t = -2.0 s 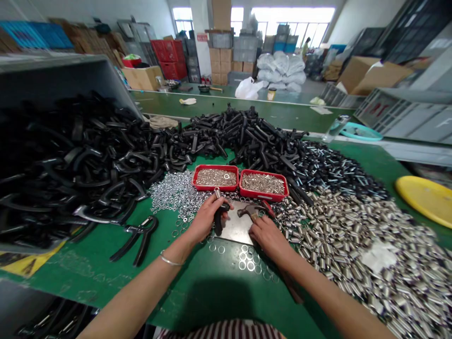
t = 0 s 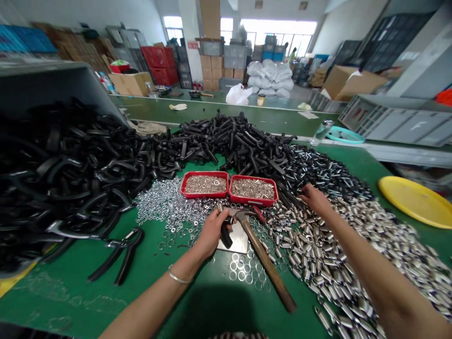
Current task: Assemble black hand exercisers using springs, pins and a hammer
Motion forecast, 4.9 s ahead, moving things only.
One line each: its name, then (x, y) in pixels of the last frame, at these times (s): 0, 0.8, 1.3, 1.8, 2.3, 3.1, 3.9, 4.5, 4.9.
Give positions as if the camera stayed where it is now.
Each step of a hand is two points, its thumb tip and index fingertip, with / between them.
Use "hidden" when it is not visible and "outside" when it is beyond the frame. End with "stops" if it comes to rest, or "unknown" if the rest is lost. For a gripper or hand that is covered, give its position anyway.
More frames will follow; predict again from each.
wooden-handled claw hammer: (263, 256) (263, 256) (263, 256) (263, 256) (263, 256) (263, 268) (297, 265) (285, 264) (281, 259)
left hand: (229, 209)/(230, 215) (226, 210)/(227, 216) (235, 216)/(232, 221) (227, 217)/(225, 222) (224, 213)/(226, 216) (224, 222)/(224, 225) (244, 194)/(244, 195) (244, 185)/(248, 184) (251, 185)/(250, 187)
right hand: (302, 195)/(303, 191) (240, 229)/(237, 221) (238, 224)/(236, 242) (232, 224)/(226, 246) (228, 226)/(231, 236) (240, 239)/(242, 233) (292, 268)/(290, 248) (274, 247)/(275, 238) (272, 242)/(277, 233)

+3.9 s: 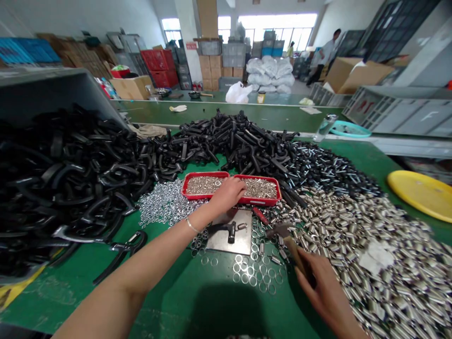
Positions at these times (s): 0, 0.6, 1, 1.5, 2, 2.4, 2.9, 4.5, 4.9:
wooden-handled claw hammer: (301, 266) (287, 267) (284, 262) (278, 264) (284, 255) (272, 251) (274, 254) (272, 250) (272, 250)
left hand: (245, 194)/(245, 195) (245, 185)/(249, 184) (252, 185)/(251, 187) (232, 219)/(229, 223) (236, 225)/(233, 224) (234, 244)/(232, 209) (233, 246)/(230, 209) (230, 168)/(231, 163) (216, 154)/(215, 148)
right hand: (296, 270)/(294, 249) (276, 248)/(278, 239) (274, 243)/(279, 233) (270, 245)/(270, 230) (273, 248)/(268, 229) (263, 245)/(252, 224) (264, 237)/(261, 220) (242, 216)/(240, 210) (242, 215)/(239, 211)

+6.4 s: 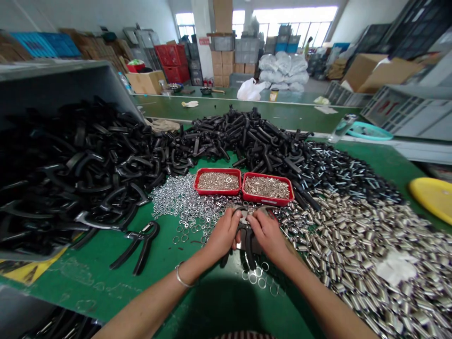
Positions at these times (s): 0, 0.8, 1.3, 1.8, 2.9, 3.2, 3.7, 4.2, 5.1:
black exerciser handle with spring: (249, 245) (243, 254) (241, 242) (239, 244) (239, 244) (239, 244) (241, 245) stops
black hooked exerciser handle: (228, 247) (229, 240) (231, 233) (230, 230) (230, 230) (232, 230) (240, 227) (238, 228) (233, 228)
left hand: (241, 213)/(241, 220) (243, 227)/(240, 224) (250, 219)/(242, 223) (254, 181)/(255, 184) (219, 210)/(219, 208) (242, 225)/(239, 228) (247, 230)/(242, 231) (244, 244)/(247, 232) (252, 228)/(250, 220)
right hand: (249, 217)/(250, 224) (242, 225)/(238, 229) (266, 188)/(265, 190) (264, 184)/(264, 184) (259, 184)/(260, 185) (257, 188)/(256, 188) (261, 184)/(258, 183) (263, 198)/(262, 199) (256, 218)/(256, 222)

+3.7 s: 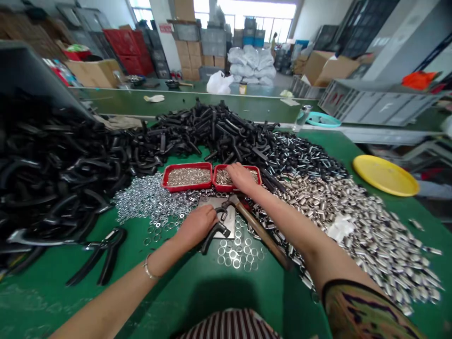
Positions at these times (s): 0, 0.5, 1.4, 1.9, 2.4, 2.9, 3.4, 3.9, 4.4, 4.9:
wooden-handled claw hammer: (258, 229) (258, 229) hidden hidden (247, 225) (248, 216) (244, 226) (246, 227) (275, 215) (275, 215)
black exerciser handle with spring: (214, 234) (216, 229) (215, 232) (215, 232) (215, 232) (216, 226) stops
black hooked exerciser handle: (212, 218) (209, 218) (206, 220) (203, 220) (207, 218) (208, 214) (208, 216) (209, 215) (208, 216) (205, 217)
red-handled screwdriver: (239, 204) (239, 204) (239, 204) (239, 204) (239, 204) (239, 204) (239, 204) (239, 204) (243, 206) (247, 192)
left hand: (218, 218)/(213, 220) (215, 231)/(218, 220) (224, 216)/(221, 209) (223, 216)/(220, 209) (222, 214)/(220, 208) (221, 208)/(216, 203) (215, 224)/(203, 201) (214, 223)/(206, 202) (206, 219)/(205, 209) (206, 226)/(205, 211)
right hand: (229, 173)/(227, 173) (227, 185)/(227, 187) (225, 206)/(226, 210) (224, 207)/(225, 210) (233, 213)/(236, 210) (242, 212)/(240, 206) (236, 221)/(232, 217) (238, 222)/(237, 223) (250, 208)/(252, 208) (244, 196)/(247, 195)

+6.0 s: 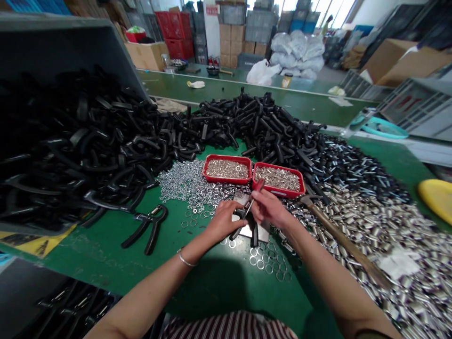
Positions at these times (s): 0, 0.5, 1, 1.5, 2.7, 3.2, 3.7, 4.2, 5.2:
wooden-handled claw hammer: (342, 239) (342, 239) (342, 239) (342, 239) (342, 239) (342, 239) (356, 226) (292, 231) (312, 258)
black exerciser handle with spring: (254, 229) (259, 220) (261, 221) (261, 221) (261, 221) (261, 221) (261, 221) (261, 221) (264, 225)
black hooked exerciser handle: (240, 217) (245, 216) (245, 219) (245, 219) (245, 219) (245, 219) (245, 219) (245, 219) (248, 223)
red-handled screwdriver: (255, 195) (288, 202) hidden hidden (290, 202) stops
left hand: (246, 221)/(245, 208) (245, 228)/(242, 226) unknown
right hand: (255, 192)/(255, 196) (282, 205)/(286, 209) (242, 174)/(242, 176) (237, 169)/(236, 171) (253, 207)/(253, 209) (278, 208)/(273, 206) (334, 220)/(338, 221) (269, 214)/(273, 225) (300, 227)/(289, 235)

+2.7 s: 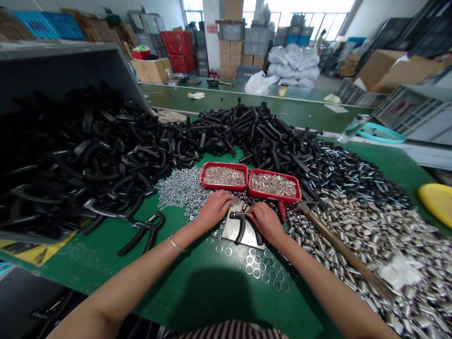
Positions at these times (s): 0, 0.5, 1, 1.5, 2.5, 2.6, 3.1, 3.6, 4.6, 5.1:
wooden-handled claw hammer: (340, 247) (340, 247) (348, 232) (280, 239) (305, 265) (303, 265) (302, 256) (304, 263) (292, 226) (290, 226)
left hand: (231, 201)/(236, 200) (216, 174)/(216, 175) (217, 176)/(219, 175) (225, 193)/(227, 195) (251, 202)/(253, 205) (250, 203)/(252, 205) (252, 202)/(253, 205) (253, 205)/(252, 206) (250, 221)/(245, 215) (248, 232)/(241, 227)
right hand: (248, 214)/(248, 216) (272, 215)/(268, 212) (329, 226)/(333, 227) (263, 221)/(267, 232) (294, 234)/(284, 242) (292, 235)/(282, 243) (285, 235)/(281, 242) (288, 237)/(283, 242) (270, 207)/(274, 216) (270, 215)/(274, 223)

